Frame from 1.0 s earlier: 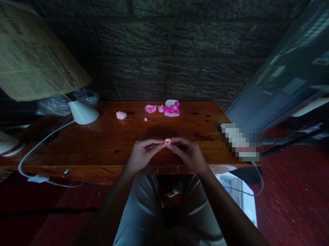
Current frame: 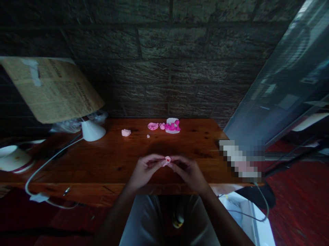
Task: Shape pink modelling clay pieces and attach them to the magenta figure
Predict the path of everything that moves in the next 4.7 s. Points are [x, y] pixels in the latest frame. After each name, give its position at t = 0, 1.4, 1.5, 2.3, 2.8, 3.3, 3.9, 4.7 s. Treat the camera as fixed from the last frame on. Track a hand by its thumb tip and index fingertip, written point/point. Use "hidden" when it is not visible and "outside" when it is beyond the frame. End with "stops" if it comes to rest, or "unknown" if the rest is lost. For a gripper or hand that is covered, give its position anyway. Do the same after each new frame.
rolled pink clay rosebud: [168, 160] [168, 158] [168, 158] [167, 161] [168, 161] [169, 159] [175, 154] [171, 159]
right hand: [168, 166]/[165, 162] [169, 164]/[166, 161] [169, 164]/[167, 160] [170, 163]/[168, 163] [170, 164]/[168, 164] [168, 165]/[167, 160] [176, 158]/[175, 153] [170, 165]/[169, 158]

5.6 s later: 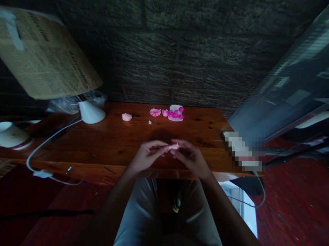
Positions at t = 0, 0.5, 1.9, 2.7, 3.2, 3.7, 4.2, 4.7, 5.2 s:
rolled pink clay rosebud: [174, 146] [174, 147] [143, 118] [158, 109] [168, 113] [179, 113] [188, 112] [183, 114] [162, 122]
left hand: [169, 149]/[171, 148] [170, 150]/[172, 147] [142, 125]/[144, 122] [158, 112]/[156, 112] [164, 120]/[163, 119] [160, 118]/[159, 119] [161, 119]/[160, 120] [162, 119]/[161, 121] [165, 124]/[163, 121]
right hand: [172, 153]/[170, 142] [172, 152]/[170, 143] [150, 123]/[149, 124] [163, 121]/[161, 115] [166, 117]/[166, 117] unknown

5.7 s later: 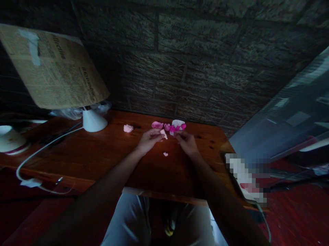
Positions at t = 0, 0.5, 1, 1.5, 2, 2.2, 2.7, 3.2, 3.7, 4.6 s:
rolled pink clay rosebud: [164, 133] [168, 133] [170, 131] [170, 130] [170, 130] [170, 130] [171, 130] [170, 130] [172, 131] [177, 129]
left hand: [166, 136]/[164, 132] [170, 137]/[169, 132] [169, 132]/[171, 130] [169, 134]/[170, 130] [169, 134]/[169, 130] [170, 134]/[170, 130] [169, 134]/[169, 130] [170, 134]/[168, 131] [172, 135]/[171, 133] [172, 136]/[172, 134]
right hand: [172, 133]/[172, 134] [168, 139]/[168, 135] [170, 136]/[169, 132] [170, 135]/[168, 132] [171, 134]/[169, 132] [170, 134]/[168, 132] [170, 133]/[168, 132] [169, 134]/[169, 132] [169, 134]/[169, 133] [173, 132]/[173, 133]

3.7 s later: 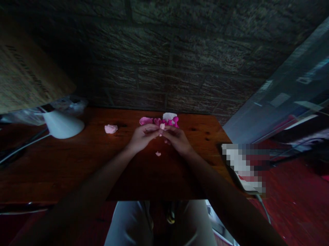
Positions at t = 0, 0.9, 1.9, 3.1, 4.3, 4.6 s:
rolled pink clay rosebud: [162, 127] [168, 125] [164, 126] [155, 124] [141, 115] [153, 118]
left hand: [162, 132]/[161, 129] [163, 133]/[162, 130] [162, 133]/[163, 135] [156, 127]/[155, 123] [143, 117]/[140, 112] [153, 120]/[151, 115]

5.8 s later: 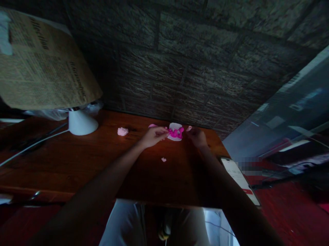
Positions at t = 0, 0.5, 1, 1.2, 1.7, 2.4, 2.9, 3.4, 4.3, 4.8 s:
rolled pink clay rosebud: [189, 128] [186, 131] [187, 131] [187, 131] [187, 131] [186, 131] [190, 133] [189, 131] [177, 134] [176, 135]
right hand: [187, 132]/[187, 132] [184, 134]/[185, 131] [184, 134]/[185, 130] [185, 134]/[185, 130] [185, 133]/[185, 129] [184, 133]/[184, 133] [185, 135]/[186, 132] [187, 133]/[186, 131] [177, 137]/[177, 134] [176, 138]/[175, 135]

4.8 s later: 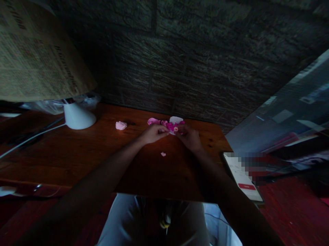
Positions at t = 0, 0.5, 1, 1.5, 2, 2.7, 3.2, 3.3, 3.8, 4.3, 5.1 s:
rolled pink clay rosebud: [176, 129] [176, 129] [171, 133] [168, 129] [169, 127] [169, 129] [171, 130] [171, 131] [171, 135] [173, 136] [173, 131]
left hand: [169, 134]/[169, 135] [169, 135]/[169, 135] [172, 135]/[173, 134] [171, 127]/[166, 133] [171, 130]/[170, 130] [171, 131]/[169, 131] [172, 131]/[173, 133] [173, 132]/[174, 131] [172, 134]/[173, 129] [173, 135]/[175, 128] [174, 134]/[176, 131]
right hand: [176, 132]/[175, 129] [176, 133]/[175, 129] [170, 136]/[171, 132] [161, 156]/[162, 152] [171, 142]/[170, 143] [169, 137]/[167, 138] [171, 133]/[170, 137] [171, 133]/[170, 137] [171, 129]/[168, 138] [171, 131]/[167, 138] [170, 131]/[168, 141]

